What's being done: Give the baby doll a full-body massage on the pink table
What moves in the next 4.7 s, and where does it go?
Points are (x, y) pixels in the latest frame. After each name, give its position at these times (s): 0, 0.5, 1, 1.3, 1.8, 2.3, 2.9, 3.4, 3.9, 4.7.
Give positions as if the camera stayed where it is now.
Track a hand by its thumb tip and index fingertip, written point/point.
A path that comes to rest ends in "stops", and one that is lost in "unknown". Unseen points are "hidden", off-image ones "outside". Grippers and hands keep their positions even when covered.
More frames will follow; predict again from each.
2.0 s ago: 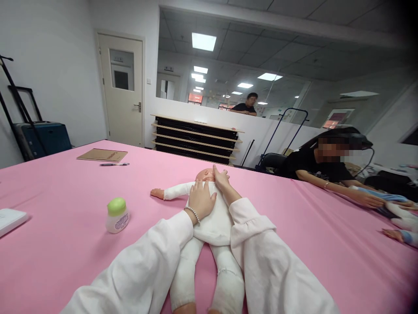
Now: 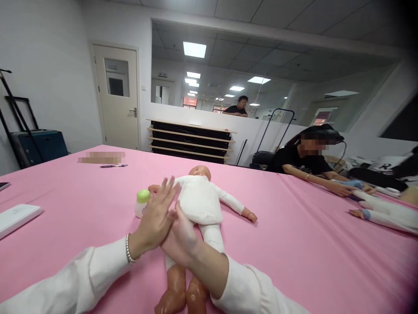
left hand: (179, 218)/(183, 190) (202, 202)/(199, 176) (195, 191)/(193, 171) (196, 203)/(207, 201) (194, 204)/(193, 194) (200, 216)/(204, 216) (198, 213)/(201, 215) (197, 214)/(201, 216) (199, 214)/(204, 215) (199, 192)/(198, 181)

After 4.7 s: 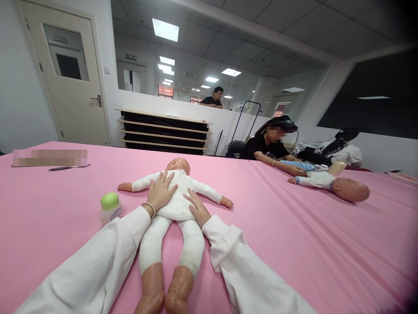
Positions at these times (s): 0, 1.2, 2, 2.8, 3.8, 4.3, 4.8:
left hand: (176, 185)/(175, 174) (166, 178)/(162, 173) (171, 185)/(172, 176) (169, 185)/(170, 176) (169, 186)/(170, 177) (168, 186)/(169, 177) (183, 234)/(192, 216)
right hand: (187, 204)/(182, 195) (186, 203)/(180, 198) (181, 179)/(183, 170) (180, 181)/(180, 173) (173, 197)/(171, 187) (190, 218)/(188, 203) (190, 217)/(189, 201)

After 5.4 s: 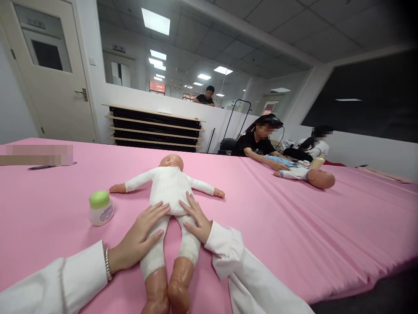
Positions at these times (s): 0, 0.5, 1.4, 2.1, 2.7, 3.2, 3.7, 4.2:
left hand: (162, 232)/(172, 214) (161, 229)/(170, 217) (161, 228)/(172, 220) (158, 232)/(172, 223) (159, 235)/(173, 218) (192, 186)/(187, 174) (166, 175)/(159, 166) (156, 178)/(153, 173)
right hand: (181, 223)/(179, 201) (179, 224)/(177, 203) (183, 248)/(173, 233) (166, 204)/(158, 196) (186, 200)/(183, 186) (182, 201)/(179, 189) (180, 201)/(176, 194) (179, 191)/(175, 186)

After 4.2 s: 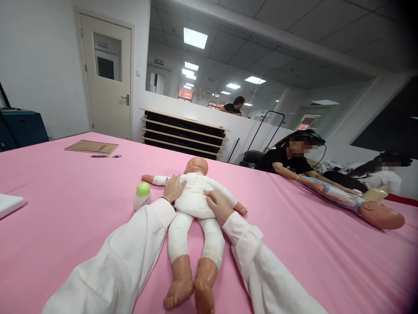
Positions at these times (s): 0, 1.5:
left hand: (185, 181)/(181, 175) (190, 187)/(192, 178)
right hand: (206, 197)/(202, 191) (222, 198)/(225, 190)

